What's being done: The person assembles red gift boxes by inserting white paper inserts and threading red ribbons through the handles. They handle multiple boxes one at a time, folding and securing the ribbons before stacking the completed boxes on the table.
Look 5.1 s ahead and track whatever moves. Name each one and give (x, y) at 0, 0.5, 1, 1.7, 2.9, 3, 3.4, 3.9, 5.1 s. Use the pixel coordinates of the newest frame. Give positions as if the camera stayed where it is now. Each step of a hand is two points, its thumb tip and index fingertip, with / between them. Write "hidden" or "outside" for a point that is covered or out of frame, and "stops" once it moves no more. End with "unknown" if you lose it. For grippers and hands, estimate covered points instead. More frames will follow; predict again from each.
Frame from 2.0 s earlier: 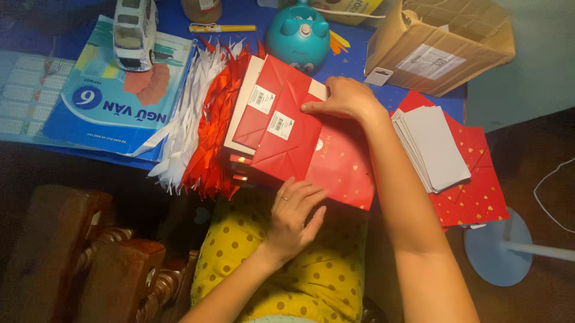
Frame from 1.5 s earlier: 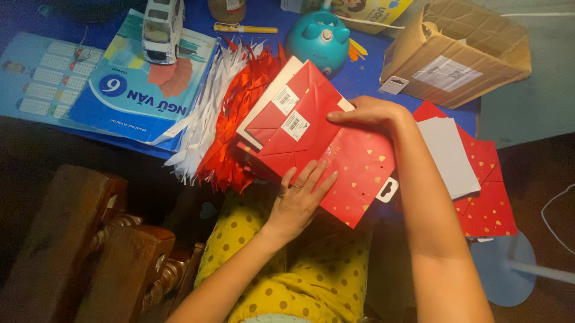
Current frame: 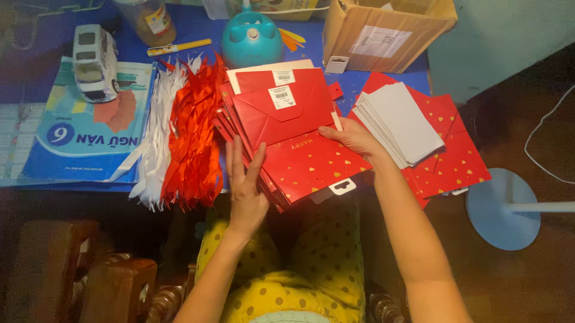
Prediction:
stack of flat gift bags: (289, 133) (288, 121) (296, 140) (289, 144) (289, 144) (289, 144) (289, 144) (289, 144) (308, 147)
red Valentine gift bag with gold hearts: (299, 142) (293, 137) (300, 150) (300, 154) (300, 154) (300, 154) (300, 154) (300, 154) (314, 165)
stack of white paper inserts: (400, 124) (400, 124) (400, 124) (385, 132) (362, 120) (333, 125) (202, 136) (281, 132) (273, 139)
left hand: (254, 188)/(264, 150) (252, 151)/(231, 126) (283, 176)/(264, 135) (333, 179)/(323, 164) (335, 158)/(333, 142) (313, 155)/(314, 134) (188, 155)/(165, 134) (272, 157)/(249, 122) (273, 163)/(256, 131)
right hand: (321, 130)/(317, 127) (313, 130)/(312, 124) (333, 146)/(342, 131) (381, 142)/(416, 122) (362, 120)/(361, 104) (332, 125)/(330, 106) (255, 154)/(254, 132) (296, 151)/(302, 120) (334, 147)/(325, 140)

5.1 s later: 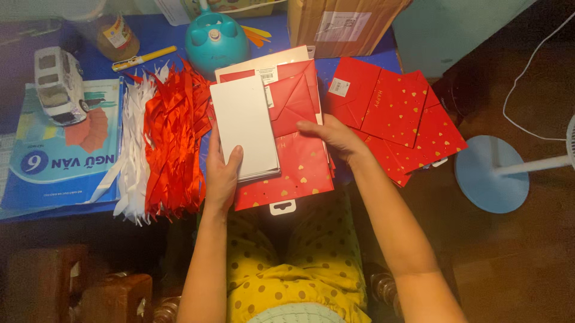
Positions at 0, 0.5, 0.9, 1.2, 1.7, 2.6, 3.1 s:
stack of flat gift bags: (280, 130) (320, 132) (440, 125) (440, 121) (404, 115) stops
red Valentine gift bag with gold hearts: (289, 148) (339, 163) (457, 150) (460, 138) (426, 134) (408, 127) (384, 121)
stack of white paper inserts: (245, 127) (276, 133) (398, 130) (407, 132) (331, 113) (320, 119) (320, 119)
left hand: (242, 149)/(221, 119) (297, 171)/(264, 134) (405, 158)/(383, 120) (415, 144)/(394, 115) (337, 125)/(313, 102) (381, 178)/(382, 154) (355, 141)/(362, 129)
right hand: (302, 124)/(295, 120) (363, 148)/(356, 127) (463, 141)/(456, 146) (467, 128)/(456, 124) (383, 132)/(393, 106) (390, 155)/(392, 137) (358, 146)/(364, 121)

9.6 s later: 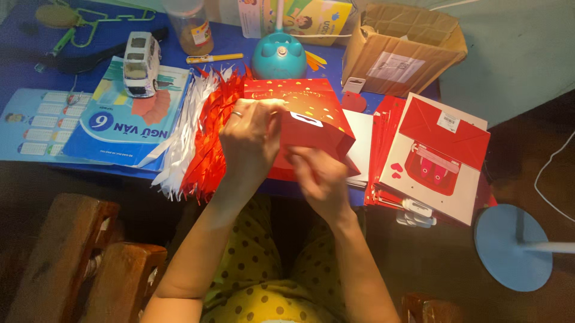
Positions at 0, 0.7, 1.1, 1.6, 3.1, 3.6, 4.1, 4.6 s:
red Valentine gift bag with gold hearts: (301, 126) (302, 136) (290, 149) (269, 141) outside outside (258, 44) (243, 11)
single white paper insert: hidden hidden hidden (340, 118) outside (282, 90) hidden hidden
left hand: (278, 114)/(278, 107) (277, 129)/(288, 119) (262, 138)/(276, 127) (248, 136)/(261, 125) outside outside (188, 2)/outside outside
right hand: (302, 161)/(297, 153) (383, 162)/(372, 155) (328, 148)/(349, 132) (329, 134)/(348, 119) (259, 21)/outside (303, 109)/(297, 61) (257, 62)/(248, 35) (262, 34)/(267, 18)

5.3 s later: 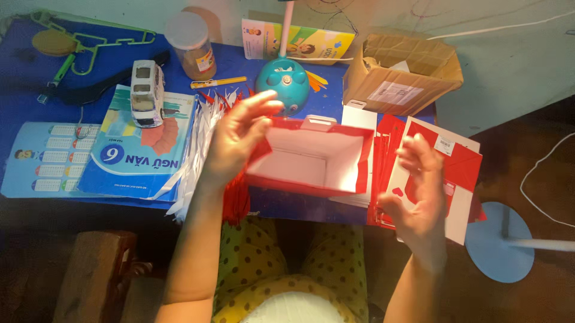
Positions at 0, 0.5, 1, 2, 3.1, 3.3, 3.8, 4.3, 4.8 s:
red Valentine gift bag with gold hearts: (310, 160) (317, 163) (316, 156) (323, 158) (346, 184) (343, 189) (310, 182) (301, 175) (301, 175)
left hand: (268, 124)/(271, 96) (296, 175)/(277, 129) (289, 173)/(274, 150) (291, 171)/(282, 153) (374, 244)/(369, 205) (355, 240)/(363, 216) (297, 244)/(299, 227) (162, 263)/(155, 241) (328, 232)/(322, 213)
right hand: (372, 190)/(415, 133) (330, 185)/(333, 164) (334, 175)/(340, 163) (351, 173)/(351, 164) (381, 223)/(380, 206) (372, 226)/(371, 211) (328, 191)/(326, 189) (255, 126)/(260, 126) (348, 149)/(344, 141)

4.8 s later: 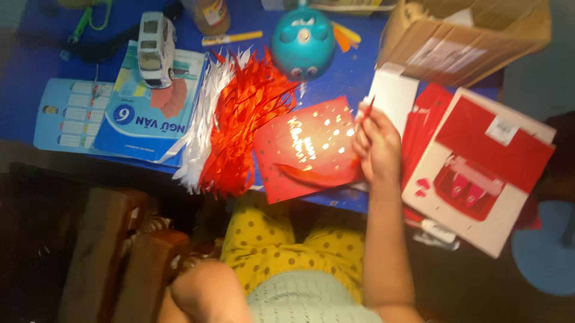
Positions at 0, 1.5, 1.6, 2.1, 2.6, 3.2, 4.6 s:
red Valentine gift bag with gold hearts: (307, 149) (279, 154) stops
red ribbon: (331, 176) (306, 191) (305, 191) (313, 198) (306, 156) (303, 150) (299, 157)
left hand: (268, 259)/(258, 229) (304, 164)/(303, 159) (305, 163)/(305, 159) (309, 165)/(308, 164) (290, 149)/(291, 148) (280, 136)/(281, 135) (286, 128)/(294, 124)
right hand: (363, 121)/(359, 108) (311, 167)/(314, 165) (310, 166)/(314, 166) (316, 161)/(318, 162) (320, 163)/(317, 152) (320, 164)/(317, 154) (321, 173)/(310, 166)

